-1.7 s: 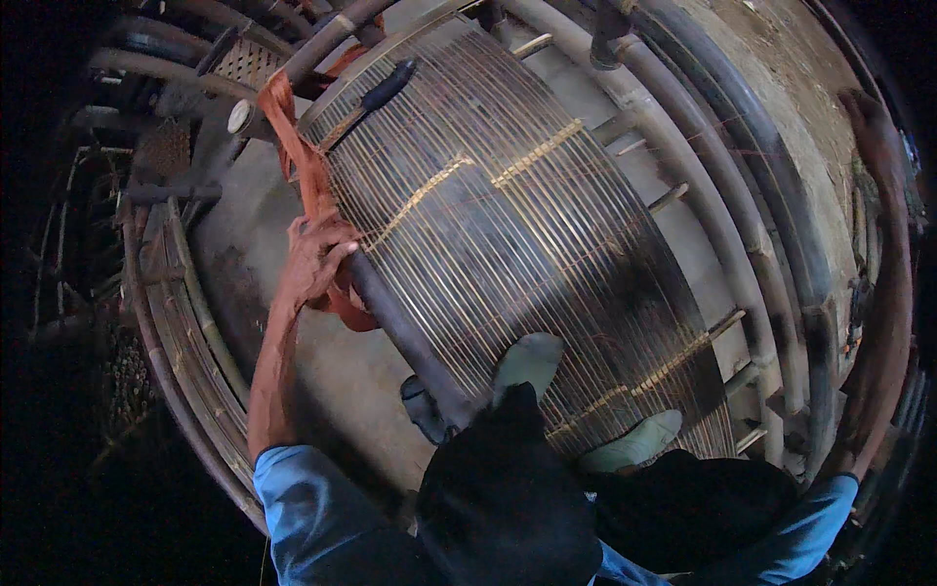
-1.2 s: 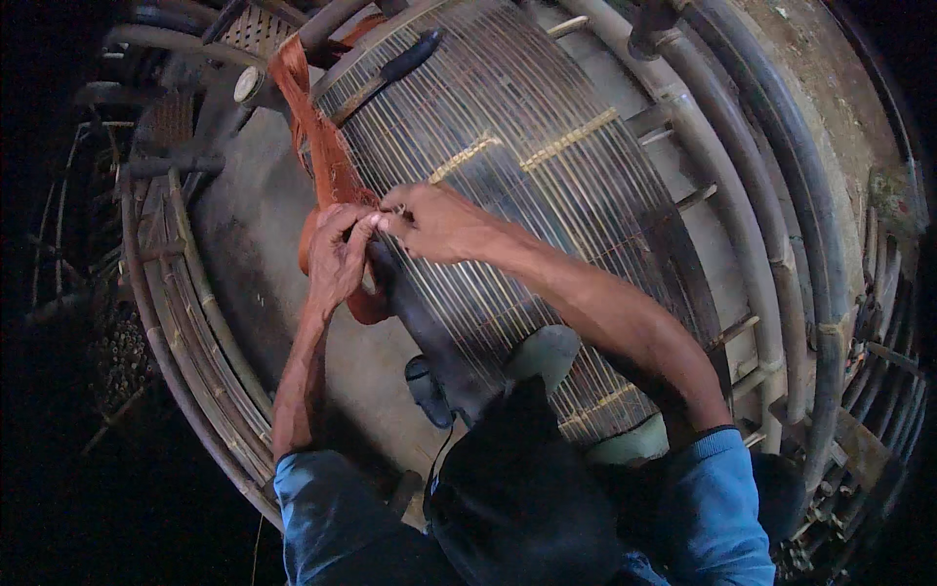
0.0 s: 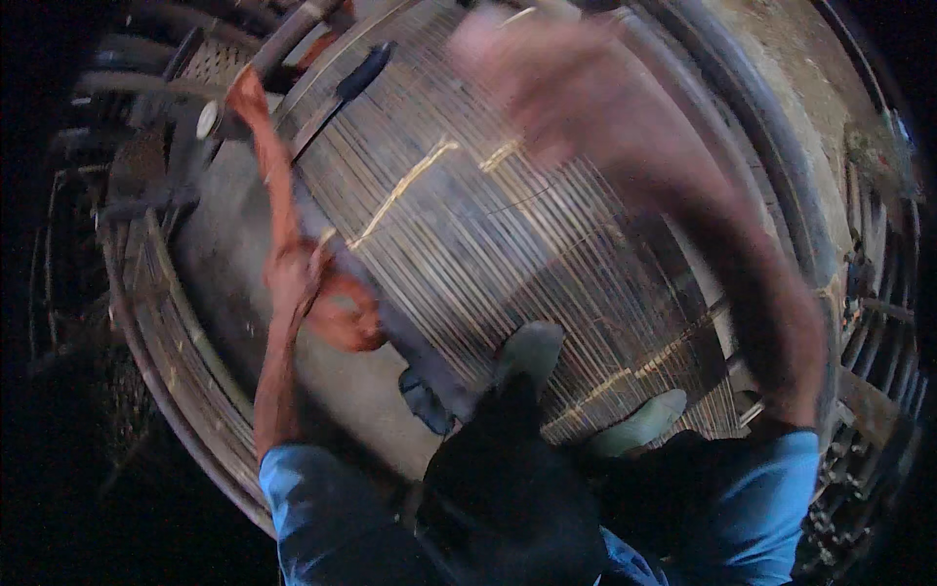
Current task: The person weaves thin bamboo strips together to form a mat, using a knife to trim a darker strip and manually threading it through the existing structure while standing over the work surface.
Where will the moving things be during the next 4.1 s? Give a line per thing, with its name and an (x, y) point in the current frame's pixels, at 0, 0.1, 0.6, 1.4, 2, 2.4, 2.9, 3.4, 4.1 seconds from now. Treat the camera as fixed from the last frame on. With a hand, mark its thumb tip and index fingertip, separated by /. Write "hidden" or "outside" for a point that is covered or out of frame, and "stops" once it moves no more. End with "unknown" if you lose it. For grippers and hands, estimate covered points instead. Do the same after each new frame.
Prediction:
orange twine bundle: (287, 227) (288, 229) (280, 113) stops
thin orange twine strand: (514, 234) (535, 239) (636, 266) (639, 333) (631, 328) (635, 368) hidden hidden (631, 288)
left hand: (318, 252)/(311, 257) (336, 260)/(325, 258) (623, 263)/(628, 269) (643, 349)/(634, 354) (634, 290)/(635, 296) (595, 230)/(600, 233) (558, 216)/(565, 218) (526, 216)/(535, 219) (613, 281)/(624, 286)
right hand: (492, 41)/(480, 91) (674, 34)/(646, 71) (644, 284)/(638, 283) (655, 331)/(644, 326) (636, 343)/(632, 338) (615, 383)/(614, 380) (620, 415)/(623, 405) (651, 377)/(653, 372) (643, 300)/(653, 284)

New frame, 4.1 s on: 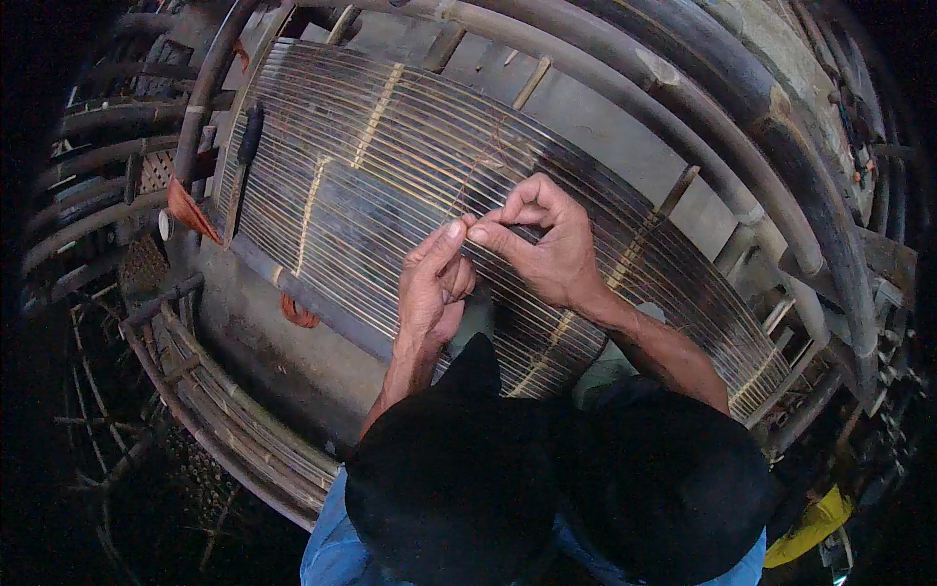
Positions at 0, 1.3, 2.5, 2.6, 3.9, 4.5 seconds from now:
thin orange twine strand: (471, 224) (474, 224) hidden hidden (536, 227) (580, 214)
left hand: (448, 225)/(474, 224) (465, 232)/(471, 219) (150, 286)/(152, 276) (140, 295)/(142, 284) (557, 208)/(570, 199) (570, 212)/(577, 216)
right hand: (479, 232)/(495, 208) (481, 233)/(478, 233) (652, 235)/(637, 215) (650, 237)/(634, 218) (555, 235)/(556, 213) (593, 216)/(601, 181)

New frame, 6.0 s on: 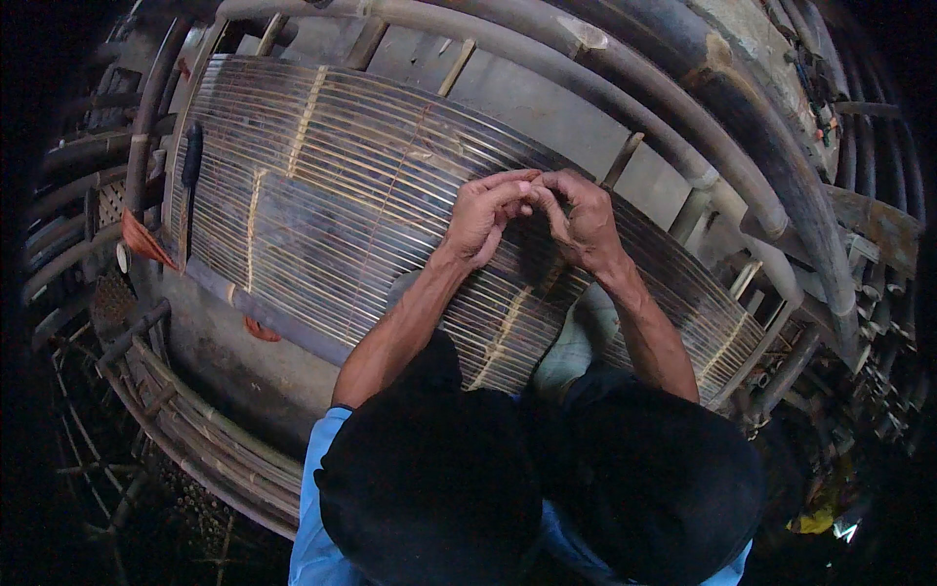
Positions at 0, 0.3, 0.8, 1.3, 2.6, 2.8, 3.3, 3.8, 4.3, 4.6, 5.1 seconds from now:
thin orange twine strand: (536, 185) (533, 185) (531, 186) (516, 189) (506, 209) (545, 251) (567, 202) (582, 167) (582, 183) (571, 182) (568, 184)
left hand: (527, 181)/(538, 175) (525, 186)/(528, 168) (527, 195)/(522, 171) (514, 192)/(504, 171) (464, 212)/(475, 267) (485, 289)/(468, 331) (592, 184)/(594, 157) (569, 181)/(574, 175) (579, 177)/(588, 172) (572, 181)/(571, 158) (570, 183)/(560, 157)
right hand: (535, 190)/(537, 184) (538, 195)/(543, 190) (541, 194)/(539, 187) (530, 199)/(529, 183) (548, 219)/(548, 210) (546, 242)/(551, 232) (580, 189)/(586, 181) (617, 167)/(624, 161) (587, 190)/(616, 191) (592, 186)/(606, 187) (584, 190)/(582, 180)

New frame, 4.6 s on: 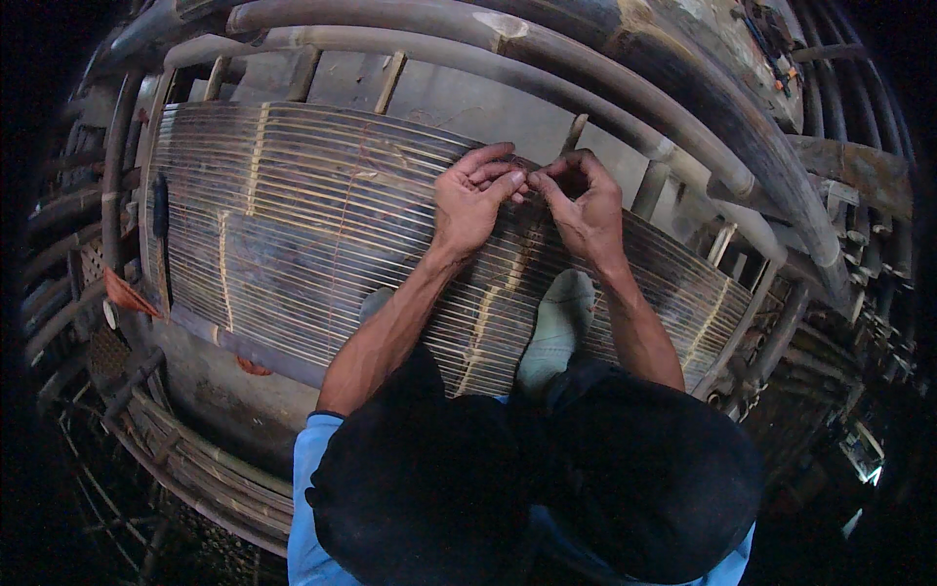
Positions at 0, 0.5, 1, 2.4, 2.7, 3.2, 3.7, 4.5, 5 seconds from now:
thin orange twine strand: (527, 176) (523, 178) (511, 180) (448, 292) (455, 295) (326, 478) (417, 258) stops
thin orange twine strand: (351, 183) (351, 183) (351, 183) (351, 183) (351, 183) (351, 183) (351, 183) (365, 150) (365, 148)
left hand: (519, 174)/(517, 152) (517, 177)/(504, 153) (502, 170)/(483, 153) (359, 314)/(364, 350) (210, 441)/(219, 446) (274, 525)/(279, 538) (313, 266)/(305, 266) (367, 147)/(362, 142) (367, 145)/(363, 133)
right hand: (540, 176)/(555, 174) (532, 181)/(530, 172) (518, 190)/(519, 174) (473, 284)/(472, 272) (483, 263)/(500, 262) (384, 178)/(396, 157) (403, 152)/(405, 143) (432, 195)/(441, 188) (376, 232)/(386, 225)

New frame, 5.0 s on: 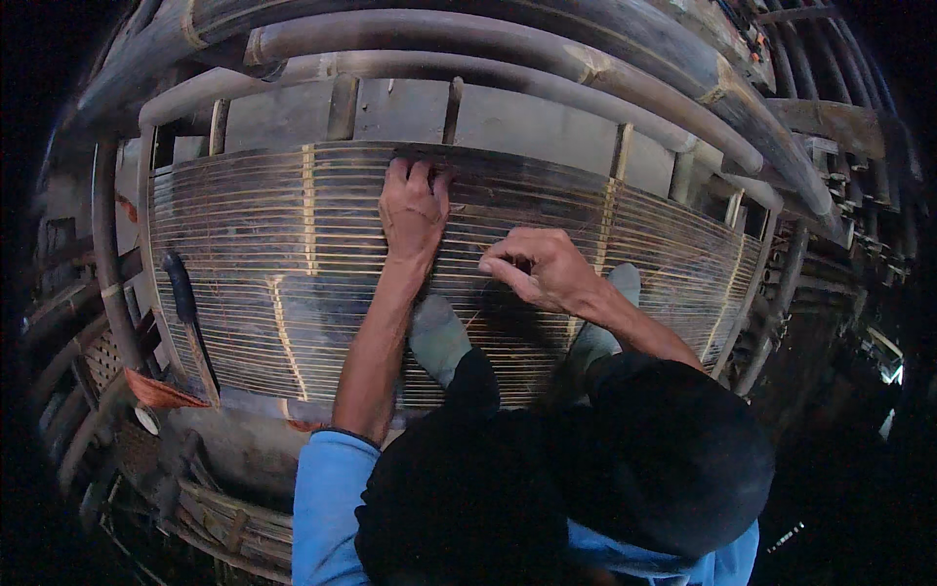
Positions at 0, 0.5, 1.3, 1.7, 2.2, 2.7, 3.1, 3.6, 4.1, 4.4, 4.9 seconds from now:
thin orange twine strand: (445, 183) (431, 152) (406, 133) (441, 136) (444, 128) (466, 130) (435, 142) (416, 158) (404, 201) (422, 181) (445, 162)
left hand: (433, 178)/(427, 165) (431, 173)/(422, 164) (255, 70)/(282, 73) (420, 133)/(420, 126) (407, 120)/(412, 104) (454, 129)/(456, 82) (406, 155)/(399, 135) (360, 170)/(380, 174) (378, 192)/(392, 193) (408, 176)/(421, 180) (255, 311)/(260, 304)
right hand: (489, 268)/(494, 259) (496, 270)/(491, 261) (499, 129)/(496, 123) (455, 138)/(450, 128) (469, 130)/(461, 127) (480, 128)/(475, 123) (456, 117)/(446, 119) (459, 161)/(472, 171) (418, 194)/(425, 173) (422, 206)/(447, 203) (412, 247)/(435, 241)

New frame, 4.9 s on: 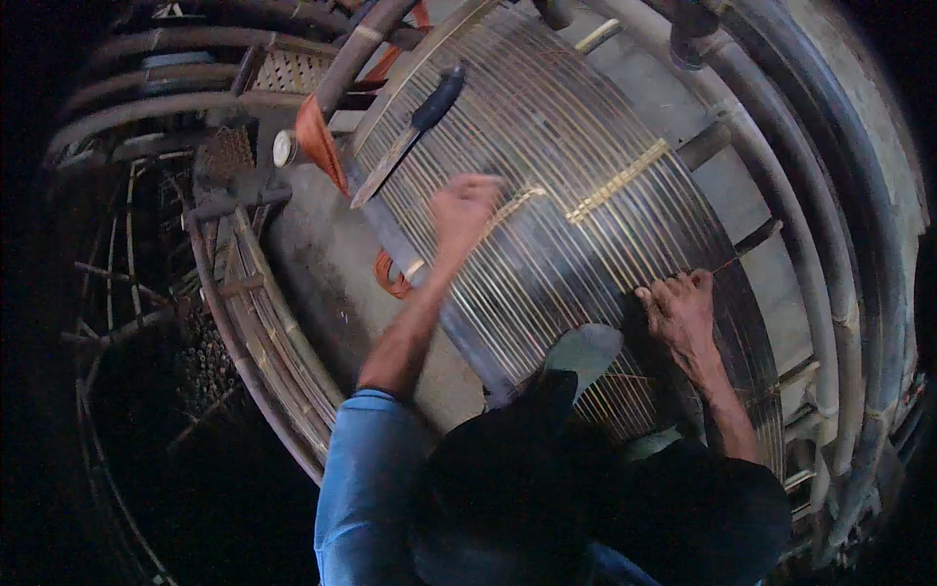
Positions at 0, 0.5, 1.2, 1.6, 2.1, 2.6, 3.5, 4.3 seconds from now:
orange twine bundle: (319, 142) (319, 142) (312, 156) (330, 182) stops
thin orange twine strand: (723, 264) (715, 282) (723, 278) (709, 279) (691, 281) stops
left hand: (483, 189)/(490, 189) (347, 183)/(341, 190) (298, 168)/(294, 157) (755, 376)/(779, 350) (597, 349)/(596, 352) (639, 361)/(638, 363) (551, 356)/(560, 334) (333, 275)/(325, 280)
right hand: (645, 286)/(662, 300) (656, 314)/(670, 329) (658, 314)/(667, 304) (642, 399)/(627, 356) (875, 409)/(852, 408) (786, 389)/(808, 354) (696, 375)/(683, 391) (853, 365)/(841, 361)

